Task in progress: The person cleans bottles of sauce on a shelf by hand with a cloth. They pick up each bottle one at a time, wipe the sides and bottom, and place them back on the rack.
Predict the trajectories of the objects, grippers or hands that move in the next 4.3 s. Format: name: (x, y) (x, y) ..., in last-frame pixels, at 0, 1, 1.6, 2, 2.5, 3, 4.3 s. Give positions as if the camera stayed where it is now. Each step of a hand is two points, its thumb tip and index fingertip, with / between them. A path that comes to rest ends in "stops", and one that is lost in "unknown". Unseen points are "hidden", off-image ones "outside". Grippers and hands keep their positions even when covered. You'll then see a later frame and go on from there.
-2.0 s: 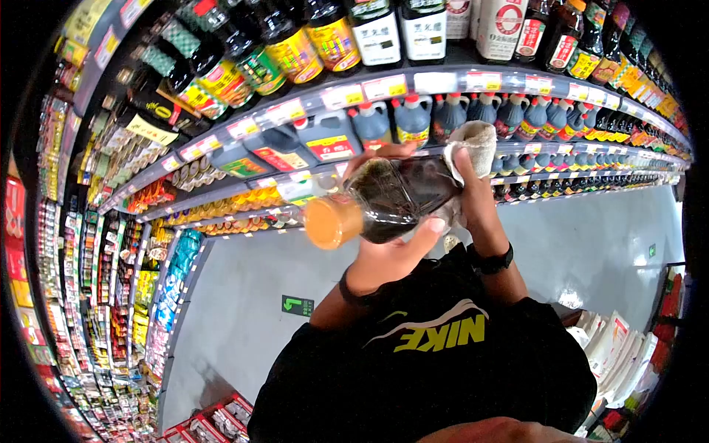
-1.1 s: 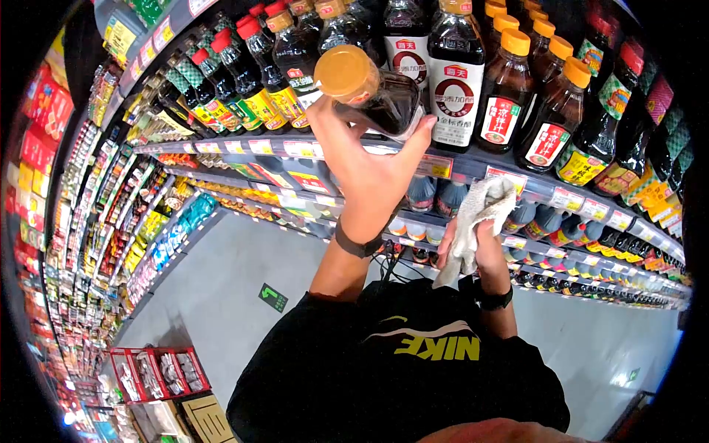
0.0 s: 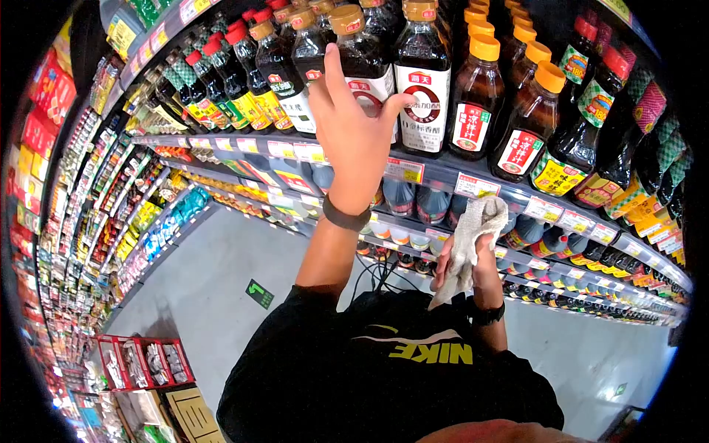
white cleaning cloth: (472, 238) (480, 253) (480, 253) (488, 245) (456, 243) (460, 240) (306, 281)
dark vinegar bottle with tan cap and white label: (363, 72) (368, 74) (372, 115) stops
dark vinegar bottle with tan cap and white label: (421, 83) (421, 83) (428, 70) (424, 74) (401, 133) (398, 190) (217, 237)
left hand: (414, 96)/(329, 46) (380, 112)/(352, 76) (466, 68)/(401, 10) (453, 77)/(398, 28) (449, 170)/(389, 95) (390, 190)/(388, 151) (180, 257)/(207, 216)
right hand: (493, 232)/(443, 251) (502, 245)/(451, 260) (501, 243)/(452, 256) (479, 242)/(462, 237) (445, 249)/(468, 214) (465, 237)/(470, 217) (319, 283)/(311, 239)

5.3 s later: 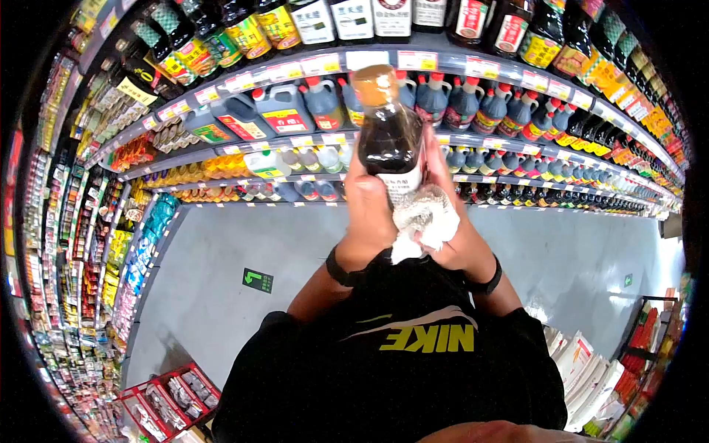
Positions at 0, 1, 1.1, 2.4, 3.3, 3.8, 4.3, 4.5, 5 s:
white cleaning cloth: (423, 221) (503, 206) (509, 190) (505, 181) (390, 146) (467, 101) (510, 110) (517, 109) (520, 112)
dark vinegar bottle with tan cap and white label: (392, 150) (542, 234) (553, 243) (458, 171) (257, 118) (403, 84) (451, 8) outside outside
left hand: (365, 175)/(389, 118) (540, 269)/(500, 179) (547, 274)/(538, 198) (485, 219)/(454, 148) (337, 144)/(319, 96) (449, 119)/(416, 70) (459, 31)/(426, 4) (459, 17)/outside (460, 16)/outside
right hand: (414, 227)/(425, 139) (505, 195)/(481, 185) (506, 195)/(486, 185) (524, 165)/(495, 142) (375, 160)/(384, 120) (470, 90)/(464, 81) (512, 104)/(502, 99) (518, 103)/(508, 97) (521, 110)/(511, 102)

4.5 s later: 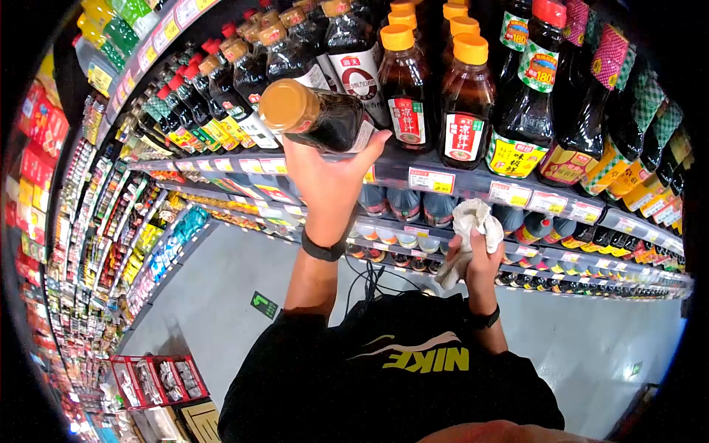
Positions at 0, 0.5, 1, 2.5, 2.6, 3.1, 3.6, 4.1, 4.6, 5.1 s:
white cleaning cloth: (472, 233) (478, 235) (462, 249) (477, 261) (480, 262) (497, 254) (499, 253) (488, 260) (478, 258) (418, 329)
dark vinegar bottle with tan cap and white label: (327, 120) (340, 100) (339, 92) (344, 85) (342, 84) (350, 104) stops
brown sauce bottle with orange cap and red label: (405, 94) (405, 94) (405, 94) (405, 94) (405, 94) (405, 94) (399, 85) (396, 127) (358, 223) (357, 270)
left hand: (373, 131)/(338, 116) (387, 123)/(339, 106) (390, 114)/(306, 93) (378, 96)/(328, 60) (378, 95)/(328, 59) (421, 86)/(368, 38) (425, 97)/(366, 31) (431, 152)/(390, 106) (377, 253)/(315, 204) (310, 288)/(338, 248)
right hand: (474, 226)/(467, 215) (478, 234)/(473, 219) (456, 248)/(450, 237) (486, 258)/(466, 243) (489, 258)/(468, 242) (507, 252)/(486, 238) (516, 252)/(496, 236) (501, 253)/(482, 241) (486, 247)/(473, 228) (416, 329)/(409, 281)

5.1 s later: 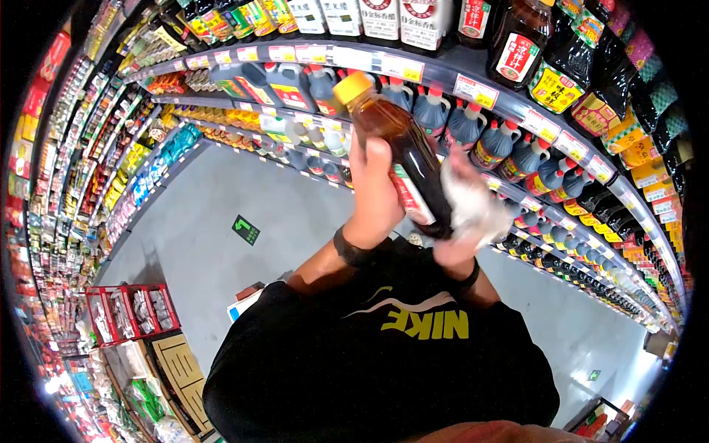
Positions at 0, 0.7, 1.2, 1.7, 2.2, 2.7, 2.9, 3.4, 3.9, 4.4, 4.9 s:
white cleaning cloth: (476, 210) (348, 283) (405, 271) (432, 260) (546, 234) (513, 211) (497, 181) (451, 181) (485, 149) (510, 131) (510, 139)
brown sauce bottle with orange cap and red label: (399, 155) (282, 244) (298, 263) (404, 181) (523, 181) (485, 156) (484, 171) (388, 95) (434, 76) (453, 32) (477, 19)
left hand: (375, 137)/(397, 114) (243, 246)/(255, 203) (275, 301)/(331, 234) (406, 207)/(424, 182) (529, 221)/(519, 180) (469, 169)/(474, 117) (502, 243)/(478, 117) (396, 116)/(397, 50) (459, 107)/(439, 48) (479, 55)/(442, 13) (494, 41)/outside
right hand: (477, 208)/(471, 157) (330, 298)/(332, 287) (393, 269)/(392, 245) (437, 276)/(448, 233) (535, 245)/(575, 192) (505, 211)/(503, 184) (501, 166)/(487, 143) (444, 165)/(449, 141) (446, 150)/(492, 111) (495, 130)/(500, 107) (489, 144)/(488, 125)

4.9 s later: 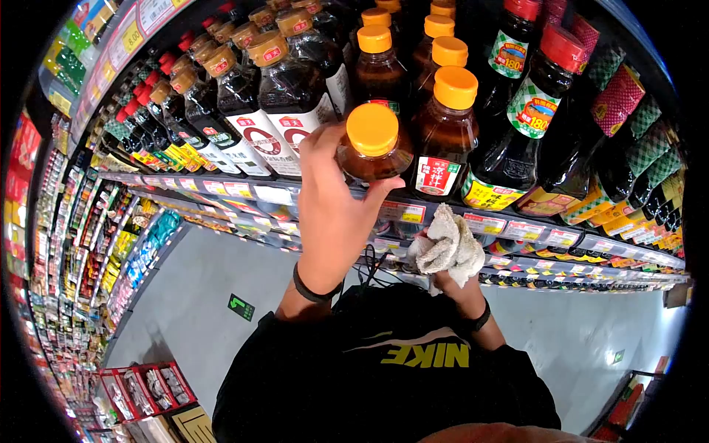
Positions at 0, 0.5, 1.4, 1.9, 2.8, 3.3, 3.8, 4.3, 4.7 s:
white cleaning cloth: (448, 246) (446, 254) (465, 254) (499, 262) (476, 290) (326, 334) (317, 285) (334, 401) (293, 343)
brown sauce bottle with orange cap and red label: (444, 138) (444, 138) (444, 138) (427, 143) (350, 241) (291, 295) (237, 339) (250, 323) (223, 304)
left hand: (398, 176)/(343, 121) (381, 173)/(341, 119) (447, 175)/(409, 119) (460, 180)/(411, 108) (390, 252)/(326, 222) (318, 333)/(291, 266) (254, 377)/(209, 316) (217, 331)/(235, 276) (237, 351)/(221, 272)
right hand: (424, 259)/(422, 235) (420, 263)/(420, 239) (444, 268)/(443, 235) (479, 272)/(477, 242) (460, 283)/(474, 263) (307, 334)/(314, 276) (327, 316)/(319, 295) (307, 350)/(334, 313) (310, 302)/(306, 283)

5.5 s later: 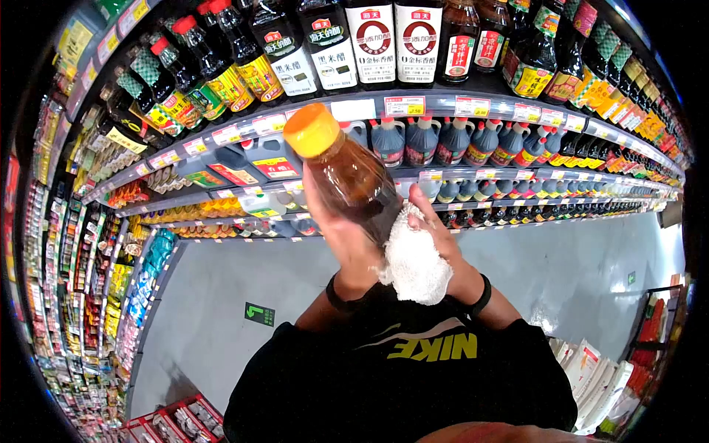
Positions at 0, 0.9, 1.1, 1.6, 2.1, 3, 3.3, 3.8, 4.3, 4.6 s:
white cleaning cloth: (414, 260) (486, 185) (511, 177) (537, 135) (549, 140) (572, 148) (574, 150) (572, 148) (567, 156) (555, 168)
brown sauce bottle with orange cap and red label: (352, 183) (417, 189) (448, 153) (492, 97) (510, 46) (509, 23) stops
soy sauce bottle with red cap and yellow label: (534, 58) (534, 58) (534, 58) (534, 58) (534, 58) (534, 58) (529, 44) (533, 49) (538, 76) (539, 92)
left hand: (360, 207)/(313, 157) (456, 227)/(425, 164) (485, 183)/(453, 134) (508, 115)/(482, 73) (519, 68)/(491, 28) (557, 60)/(550, 28) (560, 44)/(540, 9) (562, 49)/(551, 19) (576, 69)/(572, 53) (572, 76)/(575, 70)
right hand: (395, 261)/(395, 203) (487, 183)/(471, 167) (502, 185)/(495, 152) (524, 138)/(518, 119) (540, 148)/(535, 131) (567, 152)/(561, 148) (570, 153)/(564, 146) (567, 149)/(560, 149) (578, 152)/(551, 142) (559, 156)/(545, 149)

